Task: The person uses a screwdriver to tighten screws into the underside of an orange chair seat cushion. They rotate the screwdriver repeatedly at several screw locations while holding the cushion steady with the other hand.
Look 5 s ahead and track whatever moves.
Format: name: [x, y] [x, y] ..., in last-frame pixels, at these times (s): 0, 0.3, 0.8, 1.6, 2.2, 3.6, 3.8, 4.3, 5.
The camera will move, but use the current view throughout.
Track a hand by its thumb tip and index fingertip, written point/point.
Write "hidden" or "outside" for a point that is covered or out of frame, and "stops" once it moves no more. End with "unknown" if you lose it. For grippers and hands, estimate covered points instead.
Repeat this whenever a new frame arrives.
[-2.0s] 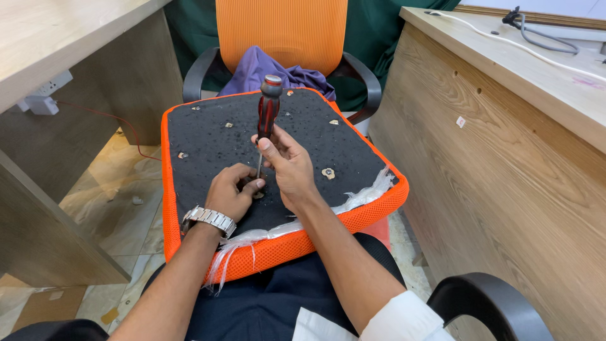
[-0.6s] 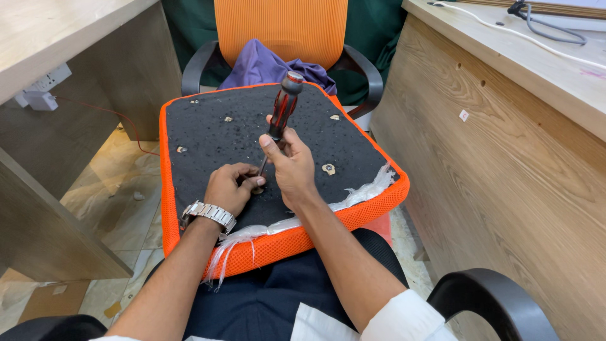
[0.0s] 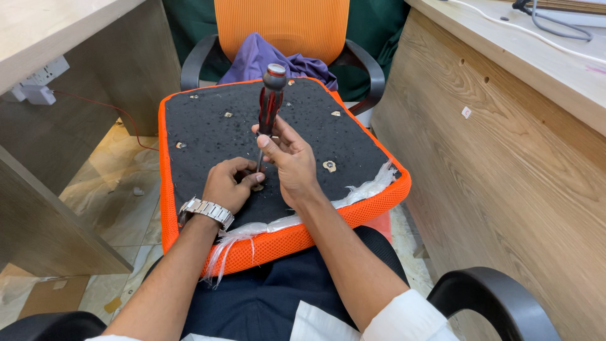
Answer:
red and black screwdriver: [267, 118] [275, 119] [272, 118] [282, 118] [280, 115] [275, 114] [273, 115] [269, 118] [263, 119]
right hand: [261, 140]/[267, 114] [262, 135]/[262, 116] [262, 133]/[261, 119] [268, 131]/[268, 116] [265, 129]/[264, 115] [264, 128]/[267, 127] [261, 130]/[266, 124] [257, 129]/[261, 123] [258, 131]/[255, 128]

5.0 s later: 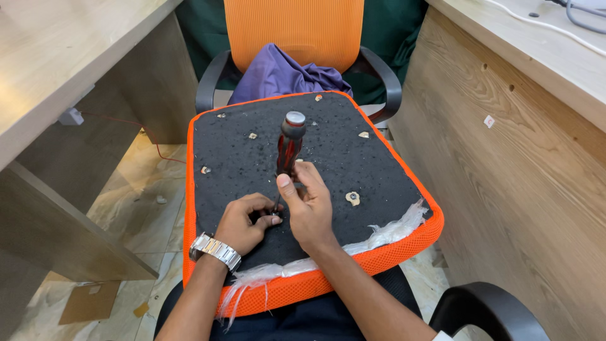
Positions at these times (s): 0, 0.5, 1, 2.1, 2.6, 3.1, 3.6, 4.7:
left hand: [279, 219]/[277, 210] [282, 223]/[277, 212] [280, 221]/[278, 207] [273, 209]/[275, 204] [277, 208]/[273, 206] [274, 207]/[277, 201] [279, 210]/[273, 205] [281, 216]/[271, 207]
right hand: [281, 177]/[278, 170] [278, 169]/[277, 157] [270, 178]/[276, 155] [270, 189]/[273, 172] [278, 184]/[275, 172] [270, 194]/[273, 177] [267, 194]/[271, 183] [271, 193]/[268, 171]

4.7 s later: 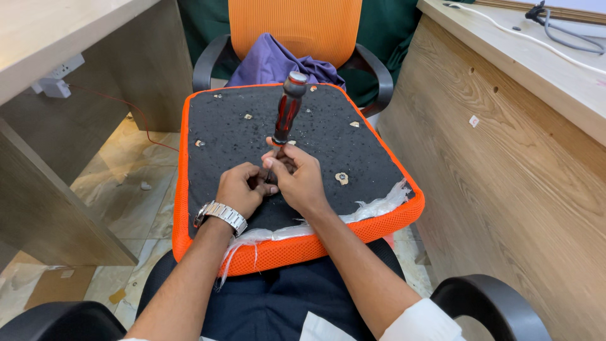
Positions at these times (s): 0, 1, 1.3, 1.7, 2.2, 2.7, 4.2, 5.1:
red and black screwdriver: [282, 130] [277, 125] [281, 124] [284, 128] [285, 125] [275, 128] [298, 128] [286, 114]
left hand: [276, 189]/[266, 180] [267, 176]/[272, 168] [270, 179]/[273, 173] [270, 182]/[273, 175] [278, 190]/[265, 183] [274, 187]/[263, 183] [270, 182]/[273, 176] [280, 190]/[266, 183]
right hand: [269, 162]/[267, 141] [271, 161]/[268, 149] [264, 161]/[270, 154] [269, 162]/[272, 146] [266, 163]/[271, 150] [268, 165]/[264, 149] [272, 142]/[280, 117] [275, 132]/[283, 109]

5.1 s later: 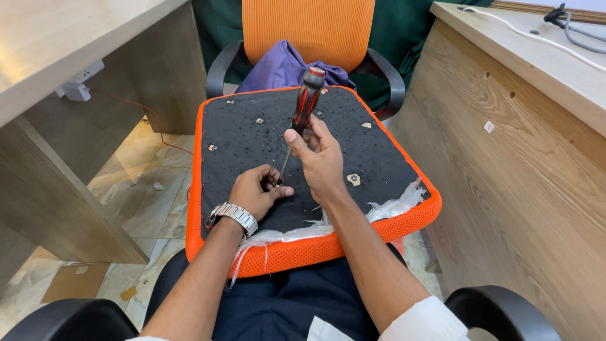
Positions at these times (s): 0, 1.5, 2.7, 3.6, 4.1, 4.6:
red and black screwdriver: [299, 119] [300, 122] [303, 135] [288, 130] [296, 130] [305, 132]
left hand: [292, 194]/[279, 187] [289, 189]/[290, 177] [280, 185]/[283, 177] [281, 188]/[282, 179] [290, 197]/[277, 189] [283, 188]/[289, 178]
right hand: [289, 137]/[297, 114] [288, 144]/[296, 120] [278, 162]/[284, 140] [277, 160]/[281, 154] [284, 160]/[279, 147] [286, 157]/[283, 148]

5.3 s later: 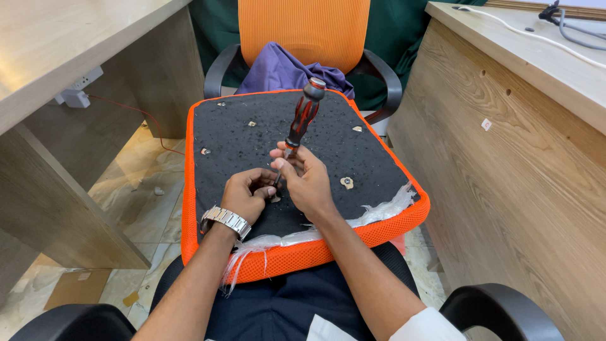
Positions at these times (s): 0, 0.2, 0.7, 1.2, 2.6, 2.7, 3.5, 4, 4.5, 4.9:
red and black screwdriver: [296, 132] [293, 131] [294, 133] [292, 133] [306, 143] [306, 141] [289, 135] [298, 136] stops
right hand: [278, 162]/[279, 146] [280, 164]/[276, 150] [281, 165]/[277, 148] [276, 164]/[275, 155] [286, 156]/[292, 128] [292, 155]/[297, 126] [282, 158]/[281, 138] [287, 157]/[286, 131] [288, 148]/[286, 131] [278, 151]/[289, 143]

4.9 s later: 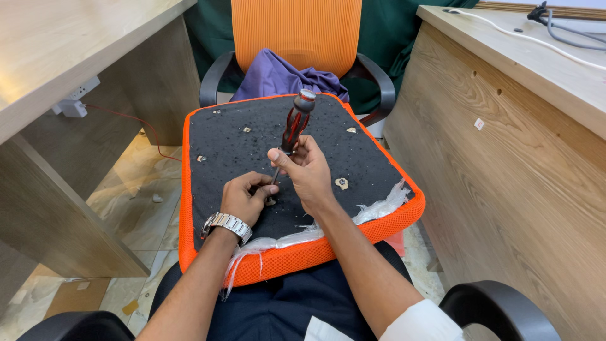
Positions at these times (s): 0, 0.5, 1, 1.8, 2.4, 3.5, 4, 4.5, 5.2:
red and black screwdriver: [290, 138] [286, 140] [288, 138] [293, 140] [302, 147] [295, 142] [300, 143] [297, 142] [296, 140]
right hand: [273, 153]/[284, 145] [272, 154]/[278, 145] [275, 154]/[283, 142] [294, 146]/[279, 137] [292, 149]/[290, 132] [290, 149]/[280, 143] [281, 150]/[285, 144] [281, 150]/[286, 147] [297, 147]/[304, 124]

